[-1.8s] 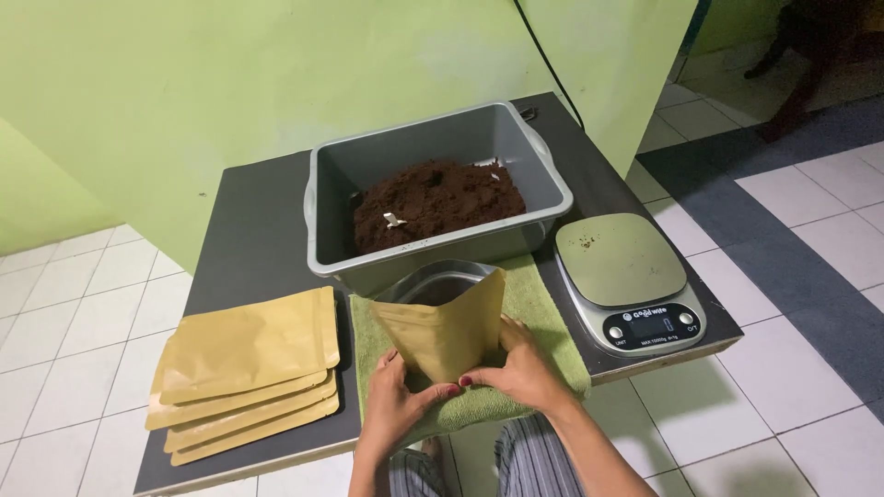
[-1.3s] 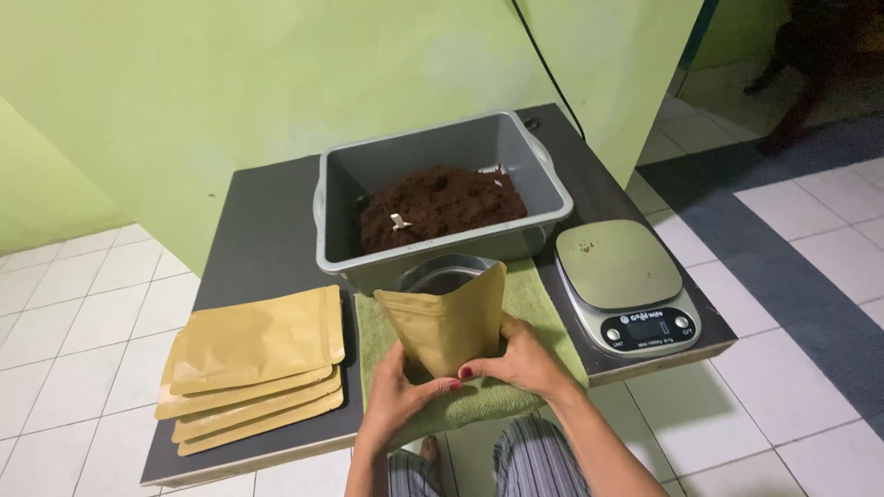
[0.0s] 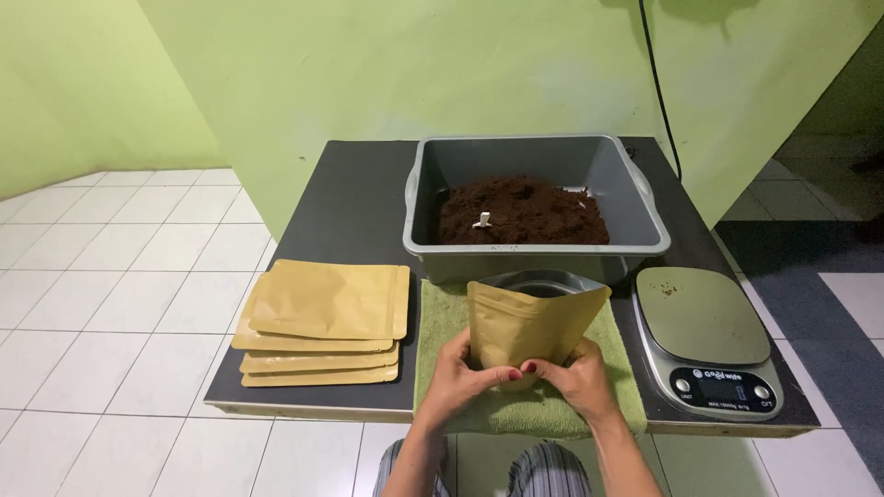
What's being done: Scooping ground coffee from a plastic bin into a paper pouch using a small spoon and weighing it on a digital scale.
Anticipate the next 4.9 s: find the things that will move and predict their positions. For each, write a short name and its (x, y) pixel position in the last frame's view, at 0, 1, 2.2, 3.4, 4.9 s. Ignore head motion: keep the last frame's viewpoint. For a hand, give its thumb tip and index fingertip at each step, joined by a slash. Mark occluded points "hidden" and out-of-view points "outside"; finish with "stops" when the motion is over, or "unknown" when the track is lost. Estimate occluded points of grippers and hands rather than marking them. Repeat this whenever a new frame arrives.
left hand: (520, 375)/(507, 333) (528, 352)/(514, 331) (488, 309)/(489, 316) (482, 346)/(483, 345) (518, 384)/(486, 334)
right hand: (527, 364)/(530, 355) (525, 342)/(532, 331) (569, 322)/(563, 317) (553, 347)/(549, 350) (515, 380)/(539, 341)

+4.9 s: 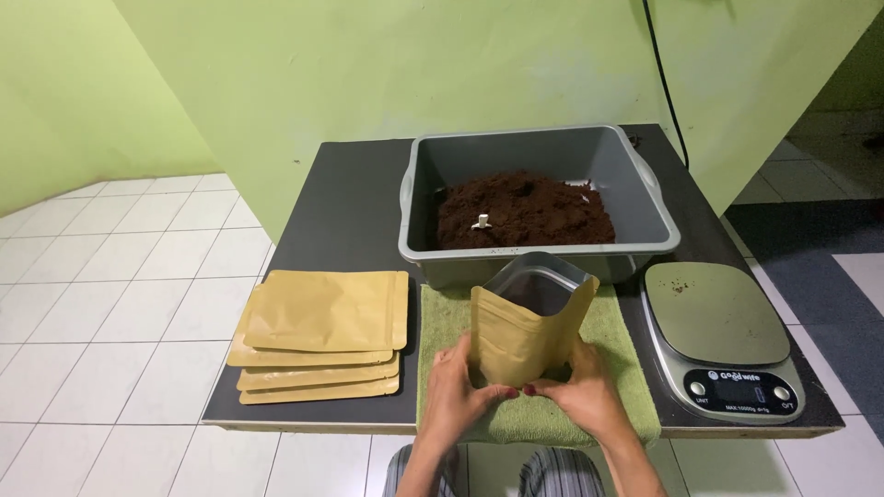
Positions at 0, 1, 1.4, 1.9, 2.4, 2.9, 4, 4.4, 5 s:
left hand: (521, 395)/(486, 342) (523, 391)/(486, 330) (518, 391)/(490, 335) (523, 403)/(492, 356) (521, 391)/(492, 347) (517, 390)/(496, 351) (513, 385)/(503, 371) (513, 385)/(501, 367) (524, 387)/(515, 364)
right hand: (518, 390)/(542, 347) (517, 391)/(546, 349) (522, 388)/(540, 350) (526, 395)/(547, 339) (523, 386)/(543, 357) (526, 388)/(535, 364) (527, 386)/(536, 364) (526, 383)/(532, 361) (529, 381)/(527, 358)

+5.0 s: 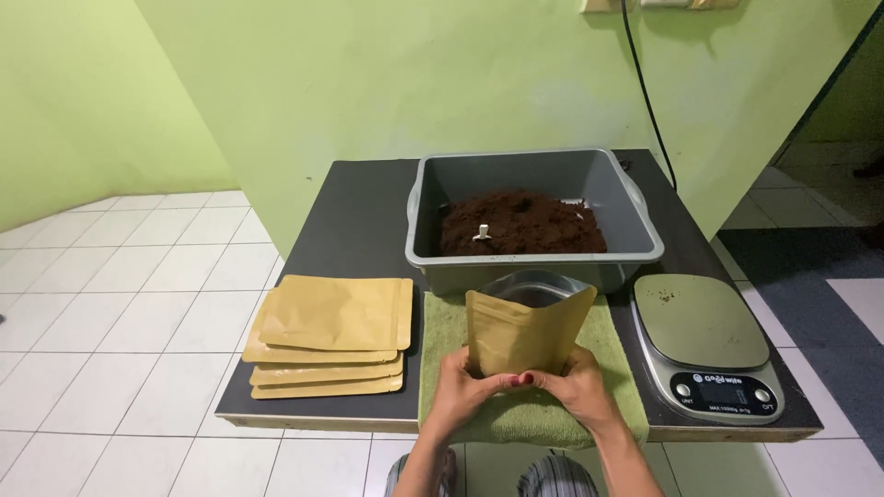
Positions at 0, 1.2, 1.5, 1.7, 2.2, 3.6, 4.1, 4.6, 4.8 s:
left hand: (520, 377)/(513, 359) (528, 362)/(510, 359) (527, 358)/(508, 359) (527, 354)/(509, 354) (521, 348)/(507, 346) (518, 313)/(507, 316) (494, 298)/(491, 319) (491, 323)/(498, 340) (489, 329)/(495, 341)
right hand: (525, 375)/(524, 357) (522, 361)/(528, 348) (523, 357)/(528, 345) (523, 354)/(530, 346) (525, 347)/(532, 339) (547, 307)/(548, 299) (570, 293)/(563, 292) (557, 328)/(551, 321) (558, 330)/(553, 320)

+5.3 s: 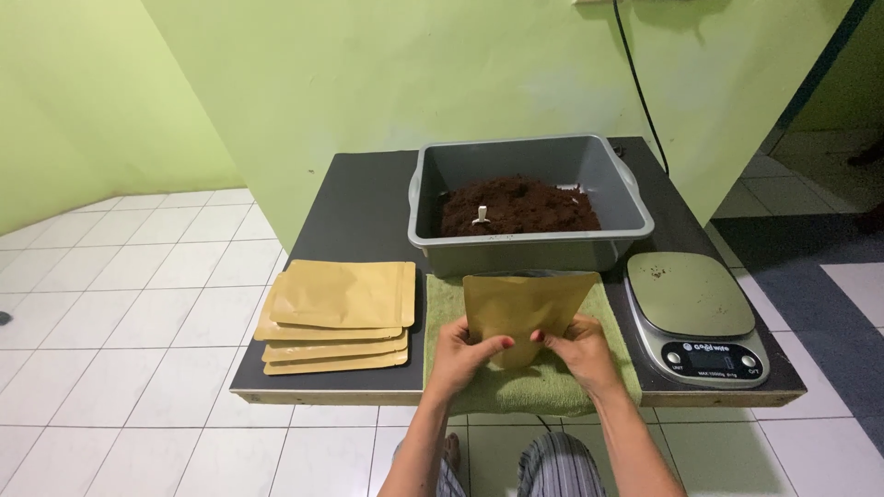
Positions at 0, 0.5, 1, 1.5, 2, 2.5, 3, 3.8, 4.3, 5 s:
left hand: (514, 339)/(503, 333) (521, 355)/(507, 343) (522, 364)/(508, 345) (515, 367)/(497, 324) (512, 362)/(490, 305) (505, 360)/(494, 313) (493, 355)/(497, 319) (484, 349)/(491, 323) (500, 345)/(499, 319) (505, 352)/(493, 348)
right hand: (532, 336)/(529, 328) (523, 346)/(525, 336) (524, 356)/(530, 350) (523, 364)/(533, 341) (526, 366)/(541, 335) (533, 361)/(541, 340) (543, 360)/(538, 344) (551, 355)/(541, 331) (542, 359)/(535, 333) (534, 360)/(537, 353)

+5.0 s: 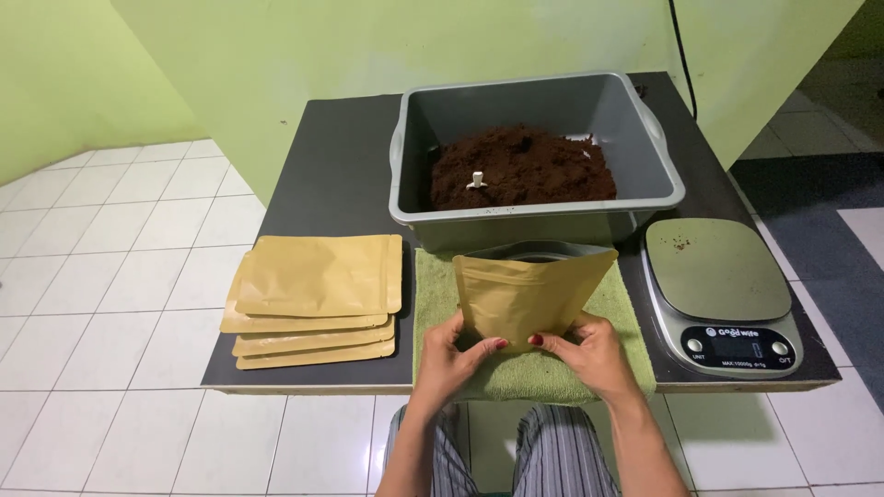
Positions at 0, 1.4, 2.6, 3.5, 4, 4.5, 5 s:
left hand: (503, 340)/(489, 334) (527, 320)/(504, 313) (530, 301)/(511, 305) (493, 269)/(490, 283) (521, 281)/(503, 227) (528, 268)/(515, 258) (514, 255)/(509, 255)
right hand: (536, 345)/(539, 334) (521, 318)/(526, 307) (544, 293)/(542, 288) (589, 262)/(579, 270) (583, 268)/(585, 246) (542, 269)/(538, 244) (549, 264)/(552, 258)

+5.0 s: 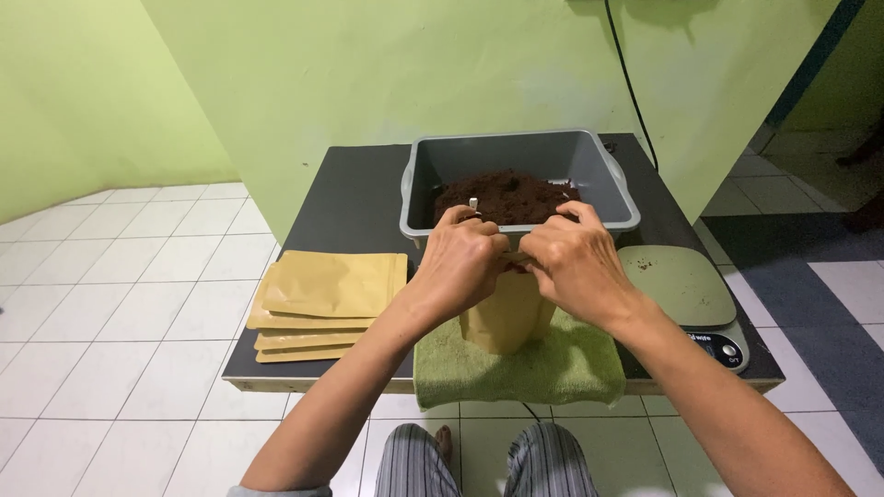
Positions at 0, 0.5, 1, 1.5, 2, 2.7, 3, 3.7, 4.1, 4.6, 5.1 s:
left hand: (503, 260)/(498, 261) (486, 264)/(476, 266) (481, 266)/(466, 264) (463, 262)/(457, 265) (464, 256)/(456, 263) (463, 274)/(470, 292) (466, 289)/(471, 296) (467, 309)/(467, 308) (477, 324)/(475, 320) (495, 348)/(481, 336) (502, 323)/(487, 300)
right hand: (531, 268)/(532, 262) (535, 260)/(537, 264) (537, 261)/(546, 264) (552, 253)/(550, 264) (553, 252)/(561, 268) (563, 280)/(553, 286) (552, 291)/(543, 292) (545, 315)/(538, 315) (525, 337)/(526, 322) (519, 349)/(525, 337) (525, 313)/(540, 295)

